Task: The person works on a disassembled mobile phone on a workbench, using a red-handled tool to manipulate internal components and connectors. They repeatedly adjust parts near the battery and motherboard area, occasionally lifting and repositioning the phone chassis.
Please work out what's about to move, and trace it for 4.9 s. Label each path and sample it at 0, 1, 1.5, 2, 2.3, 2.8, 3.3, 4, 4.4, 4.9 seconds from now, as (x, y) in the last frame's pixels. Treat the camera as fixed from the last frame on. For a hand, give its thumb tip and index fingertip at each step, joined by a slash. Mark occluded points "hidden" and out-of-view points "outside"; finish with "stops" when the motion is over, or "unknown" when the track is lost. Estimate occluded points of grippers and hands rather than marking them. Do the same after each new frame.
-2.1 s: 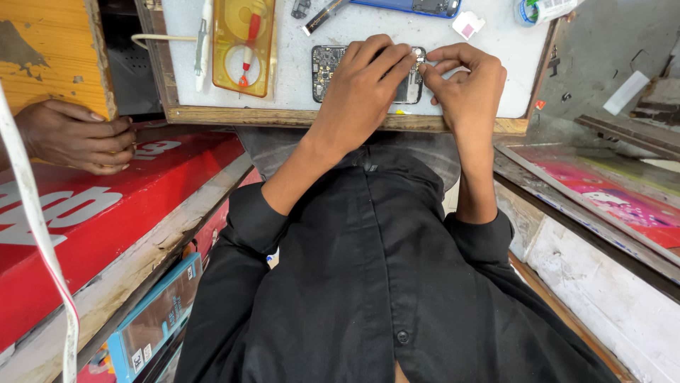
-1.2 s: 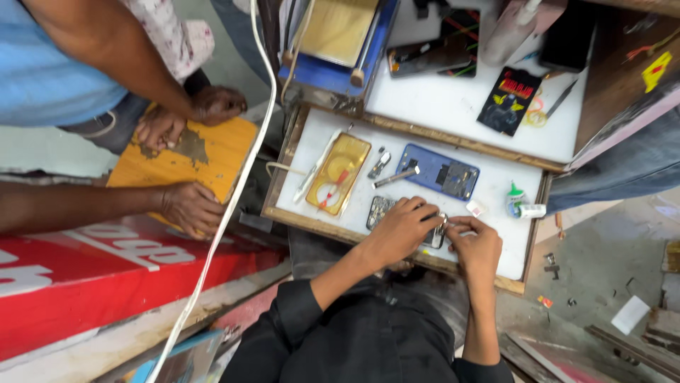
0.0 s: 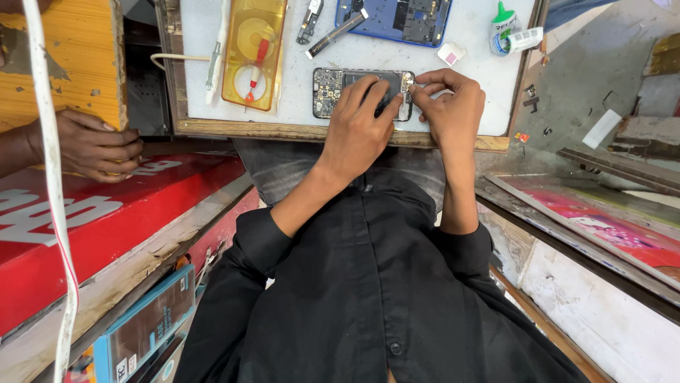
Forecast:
left hand: (389, 117)/(399, 95) (391, 111)/(398, 78) (374, 91)/(405, 70) (378, 79)/(401, 67) (377, 85)/(402, 68) (392, 82)/(397, 72) (394, 83)/(398, 71) (395, 83)/(401, 72) (393, 84)/(405, 71) (394, 83)/(399, 73)
right hand: (412, 88)/(419, 82) (413, 83)/(420, 75) (414, 81)/(420, 73) (413, 81)/(420, 74) (413, 82)/(419, 75) (410, 80)/(418, 72) (411, 81)/(421, 74) (413, 84)/(418, 67) stops

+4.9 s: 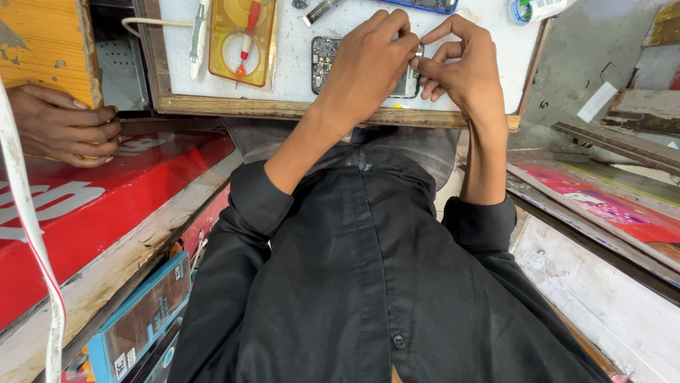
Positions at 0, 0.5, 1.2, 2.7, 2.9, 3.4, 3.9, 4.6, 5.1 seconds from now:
left hand: (403, 58)/(409, 47) (410, 55)/(410, 50) (409, 41)/(405, 46) (404, 43)/(402, 42) (404, 42)/(402, 40) (405, 39)/(401, 41) (408, 40)/(400, 39) (384, 73)/(394, 40) (383, 71)/(404, 42)

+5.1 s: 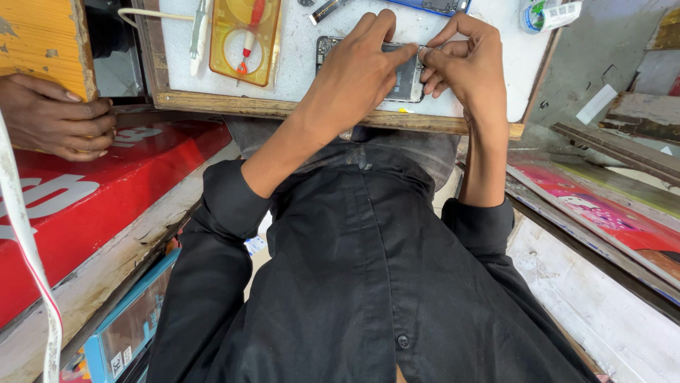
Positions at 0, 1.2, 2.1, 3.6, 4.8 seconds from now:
black flex cable with silver ends: (328, 9) (328, 9) hidden (391, 53) (397, 53)
left hand: (391, 71)/(414, 43) (396, 82)/(414, 41) (361, 28)/(360, 7) (379, 68)/(387, 53) (392, 70)/(405, 54)
right hand: (423, 53)/(433, 49) (427, 48)/(434, 47) (424, 52)/(429, 45) (415, 85)/(422, 63) (420, 88)/(420, 59)

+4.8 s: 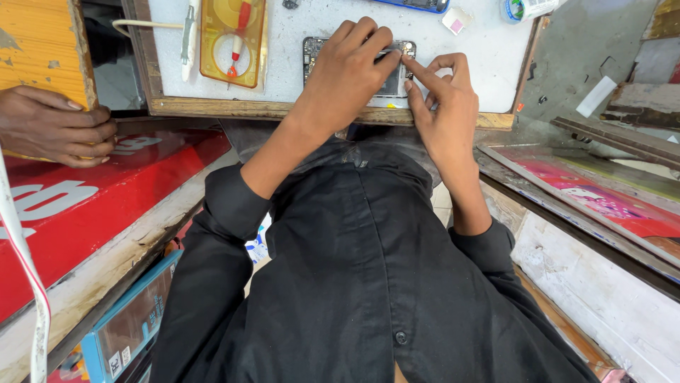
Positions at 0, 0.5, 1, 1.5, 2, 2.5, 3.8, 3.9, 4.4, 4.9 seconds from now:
black flex cable with silver ends: (382, 51) (381, 43) (385, 43) (388, 45) hidden hidden (377, 36) (377, 36) hidden hidden
left hand: (380, 68)/(391, 52) (389, 51)/(391, 39) (382, 62)/(402, 44) (382, 51)/(390, 44) (388, 60)/(388, 56) (381, 48)/(391, 40) (383, 55)/(399, 39) (383, 55)/(397, 39) (370, 51)/(397, 43) (374, 52)/(395, 41)
right hand: (408, 85)/(406, 56) (411, 82)/(416, 51) (405, 86)/(410, 59) (403, 86)/(408, 57) (403, 85)/(411, 70) (401, 93)/(408, 60) (412, 60)/(411, 48) (412, 58)/(412, 50) (408, 51)/(418, 53) (405, 52)/(416, 54)

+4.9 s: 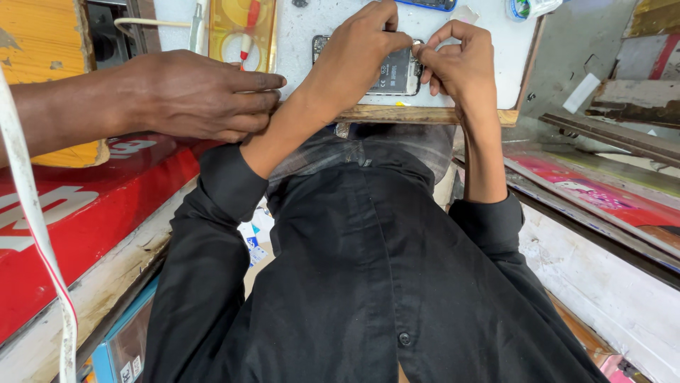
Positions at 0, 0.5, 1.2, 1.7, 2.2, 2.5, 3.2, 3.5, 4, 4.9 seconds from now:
left hand: (387, 50)/(408, 39) (388, 52)/(404, 42) (384, 48)/(406, 40) (385, 49)/(406, 38) (371, 54)/(410, 27) (383, 53)/(411, 27) (388, 73)/(399, 52) (403, 85)/(398, 56) (407, 103)/(403, 55) (409, 93)/(405, 45)
right hand: (416, 49)/(427, 51) (418, 49)/(426, 54) (420, 46)/(422, 57) (415, 45)/(422, 58) (416, 41)/(425, 54) (417, 36)/(428, 48) (413, 41)/(431, 52) (413, 39)/(427, 52) (415, 36)/(421, 48) (420, 36)/(419, 46)

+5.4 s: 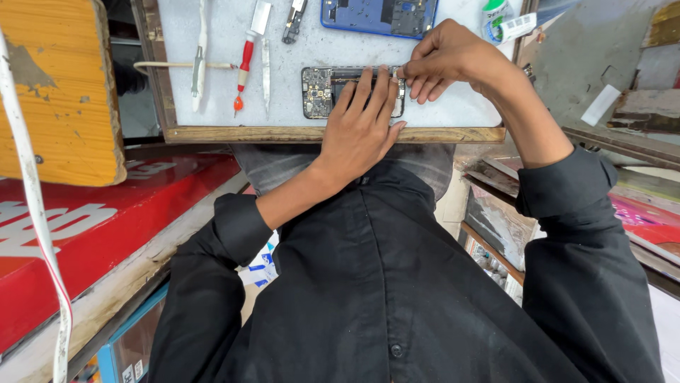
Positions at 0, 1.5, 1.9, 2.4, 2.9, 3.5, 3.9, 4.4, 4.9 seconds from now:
left hand: (401, 125)/(390, 81) (414, 122)/(392, 89) (410, 124)/(396, 85) (354, 115)/(334, 80) stops
right hand: (406, 71)/(408, 79) (406, 78)/(410, 85) (408, 80)/(417, 86) (411, 80)/(418, 79) (403, 71)/(399, 60) (351, 83)/(349, 58) (354, 82)/(351, 60) (356, 84)/(354, 63) (354, 92)/(352, 66)

